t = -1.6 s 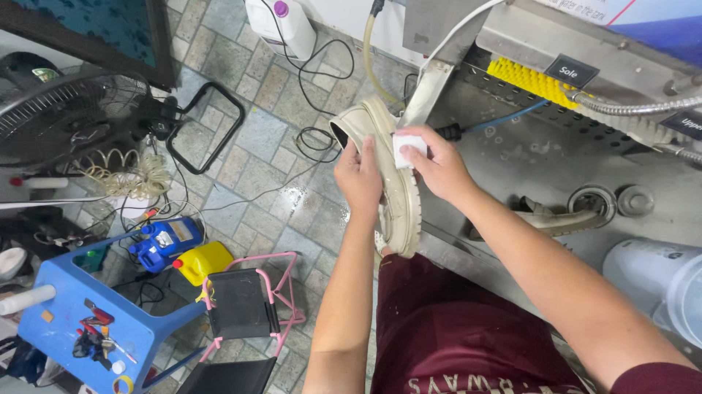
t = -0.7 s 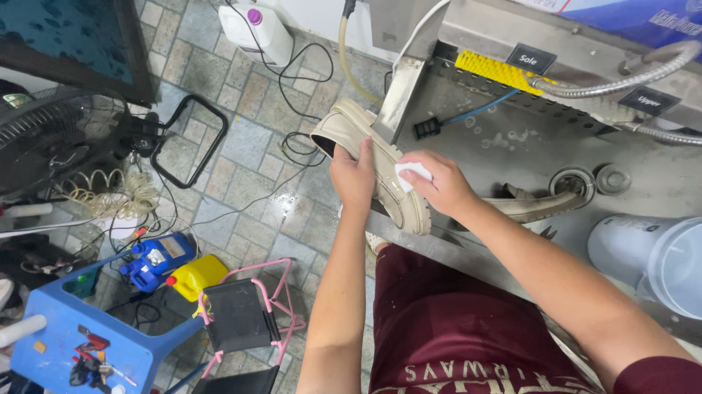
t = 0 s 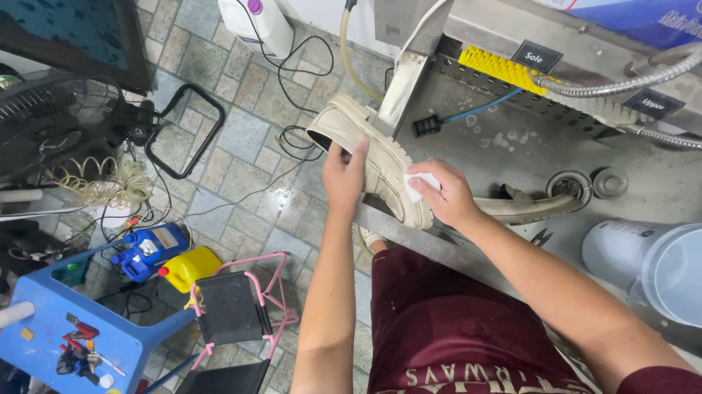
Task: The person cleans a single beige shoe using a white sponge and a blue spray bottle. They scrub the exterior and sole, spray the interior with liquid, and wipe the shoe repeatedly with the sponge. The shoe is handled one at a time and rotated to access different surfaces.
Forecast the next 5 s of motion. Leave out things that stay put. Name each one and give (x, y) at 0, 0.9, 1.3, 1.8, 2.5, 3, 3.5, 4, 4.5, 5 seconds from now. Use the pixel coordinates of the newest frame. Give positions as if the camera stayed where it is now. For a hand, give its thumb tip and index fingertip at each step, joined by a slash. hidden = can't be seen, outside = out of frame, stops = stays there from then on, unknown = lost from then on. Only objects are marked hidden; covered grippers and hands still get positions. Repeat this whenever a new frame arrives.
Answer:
beige loafer shoe: (376, 160) (369, 191) (366, 189) (367, 188) (367, 188) (365, 183) (359, 177) (354, 167) (369, 190) (372, 188)
white sponge: (419, 185) (418, 174) (443, 205) (444, 206) (441, 206) (428, 212) (427, 177) (415, 140) (418, 123) (418, 144)
left hand: (363, 145)/(357, 139) (397, 233)/(391, 161) (394, 233)/(387, 161) (397, 232)/(386, 158) (397, 229)/(385, 158) (401, 217)/(378, 156) (394, 200)/(363, 147) (361, 190)/(347, 138) (379, 202)/(364, 156) (384, 201)/(371, 164)
right hand: (413, 182)/(412, 174) (418, 169)/(411, 165) (440, 201)/(434, 194) (445, 202)/(439, 196) (442, 202)/(439, 196) (426, 216)/(430, 207) (428, 169)/(425, 164) (419, 133)/(414, 125) (410, 114)/(410, 113) (410, 137)/(416, 128)

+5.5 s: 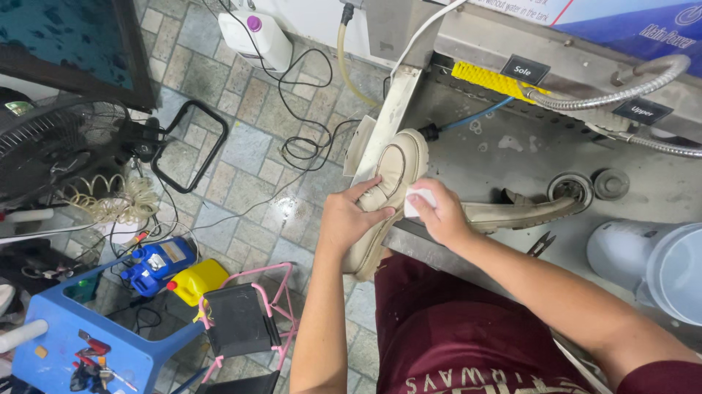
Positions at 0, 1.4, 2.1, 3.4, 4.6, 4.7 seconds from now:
beige loafer shoe: (382, 202) (377, 193) (374, 190) (380, 160) stops
white sponge: (418, 202) (410, 175) (396, 218) (403, 243) (406, 232) (404, 197)
left hand: (392, 215)/(378, 181) (382, 189)/(366, 166) (380, 191)/(362, 165) (382, 194)/(377, 200) (381, 183)/(373, 201) (384, 184)/(375, 203)
right hand: (412, 198)/(415, 187) (406, 181)/(408, 165) (394, 218)/(390, 206) (397, 245)/(398, 232) (400, 228)/(402, 220) (399, 192)/(401, 184)

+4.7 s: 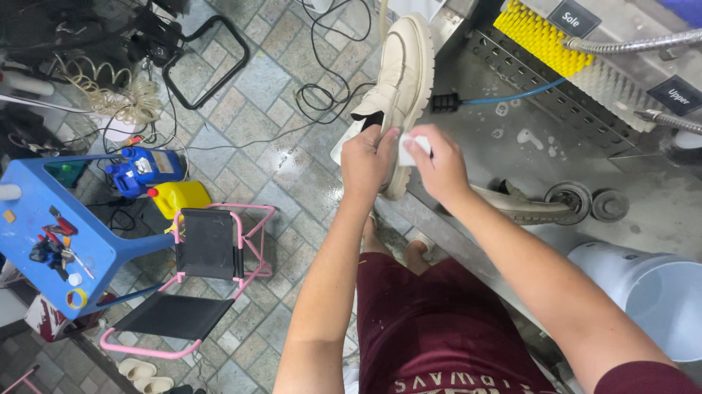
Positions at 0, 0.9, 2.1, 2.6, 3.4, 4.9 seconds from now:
beige loafer shoe: (399, 101) (387, 85) (392, 85) (384, 133) (375, 139) (398, 132)
white sponge: (412, 150) (425, 172) (447, 141) (432, 166) (451, 140) (446, 161)
left hand: (396, 129)/(381, 148) (398, 122)/(396, 124) (415, 97)/(406, 104) (440, 97)/(418, 112) (439, 91)/(415, 109) (446, 91)/(427, 113)
right hand: (409, 143)/(413, 135) (416, 174)/(425, 160) (449, 131)/(449, 128) (427, 161)/(436, 151) (458, 132)/(455, 128) (449, 153)/(454, 149)

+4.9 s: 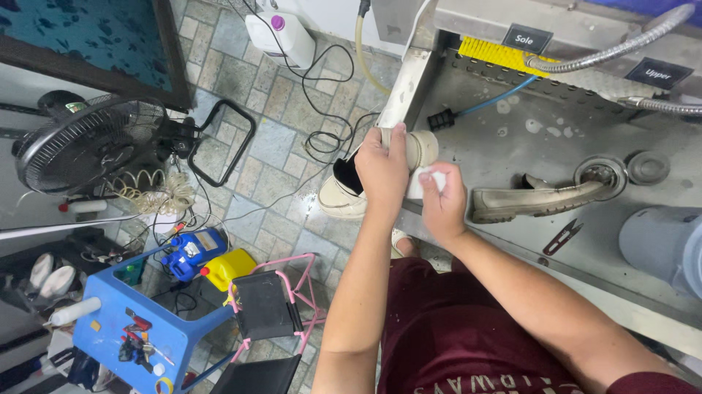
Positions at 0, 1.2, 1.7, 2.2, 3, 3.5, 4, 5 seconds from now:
beige loafer shoe: (371, 173) (400, 161) (375, 155) (275, 193) (341, 154) (316, 125) (368, 168) (382, 159)
blue spray gun with white bottle: hidden hidden hidden hidden (514, 216) (388, 266) (467, 267) (506, 210)
left hand: (400, 128)/(392, 149) (420, 209)/(401, 189) (362, 199)/(363, 193) (275, 241)/(273, 230) (326, 204)/(333, 183) (298, 179)/(305, 160) (349, 217)/(356, 198) (397, 176)/(388, 173)

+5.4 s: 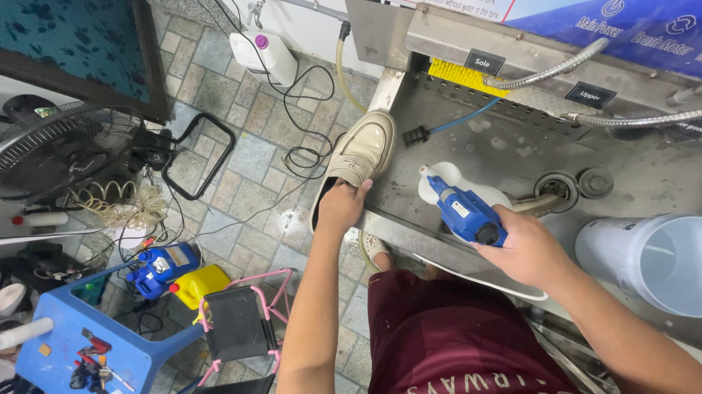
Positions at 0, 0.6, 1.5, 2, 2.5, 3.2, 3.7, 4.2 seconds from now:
beige loafer shoe: (354, 166) (355, 166) (352, 170) (351, 153) (346, 158) stops
blue spray gun with white bottle: (463, 210) (462, 209) (460, 218) (459, 214) (451, 212) (441, 219) (437, 221) (430, 225)
left hand: (369, 181)/(361, 184) (370, 181)/(362, 184) (363, 194)/(355, 193) (356, 190)/(351, 183) (345, 186)/(343, 179) stops
right hand: (475, 245)/(486, 226) (476, 244)/(484, 225) (473, 251)/(478, 229) (470, 248)/(474, 225) (466, 248)/(472, 225) (458, 253)/(462, 232) (454, 255)/(456, 231) (445, 259)/(446, 231)

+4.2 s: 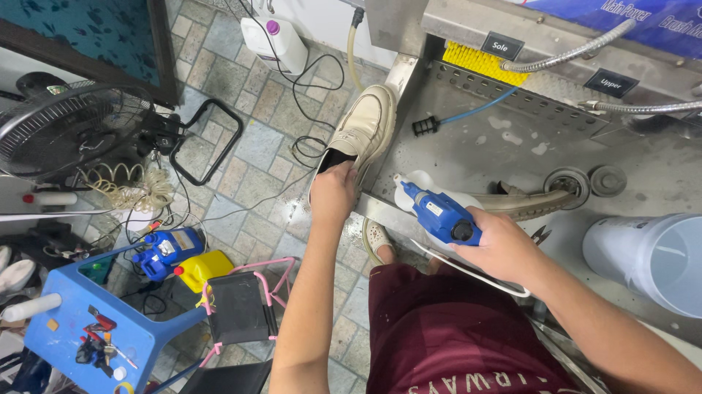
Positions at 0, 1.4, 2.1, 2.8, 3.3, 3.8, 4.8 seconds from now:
beige loafer shoe: (355, 142) (357, 140) (358, 139) (361, 144) (353, 148) (297, 162) (338, 195)
blue spray gun with white bottle: (438, 213) (432, 216) (431, 222) (477, 222) (475, 220) (489, 212) (472, 217)
left hand: (353, 170)/(352, 163) (354, 169)/(352, 162) (357, 168)/(353, 163) (377, 139)/(341, 119) (373, 139)/(333, 101) (259, 142)/(257, 138) (307, 196)/(304, 167)
right hand: (452, 247)/(454, 220) (448, 250)/(450, 225) (449, 257)/(449, 225) (487, 258)/(486, 228) (484, 258)/(484, 232) (491, 250)/(492, 233) (480, 258)/(482, 233)

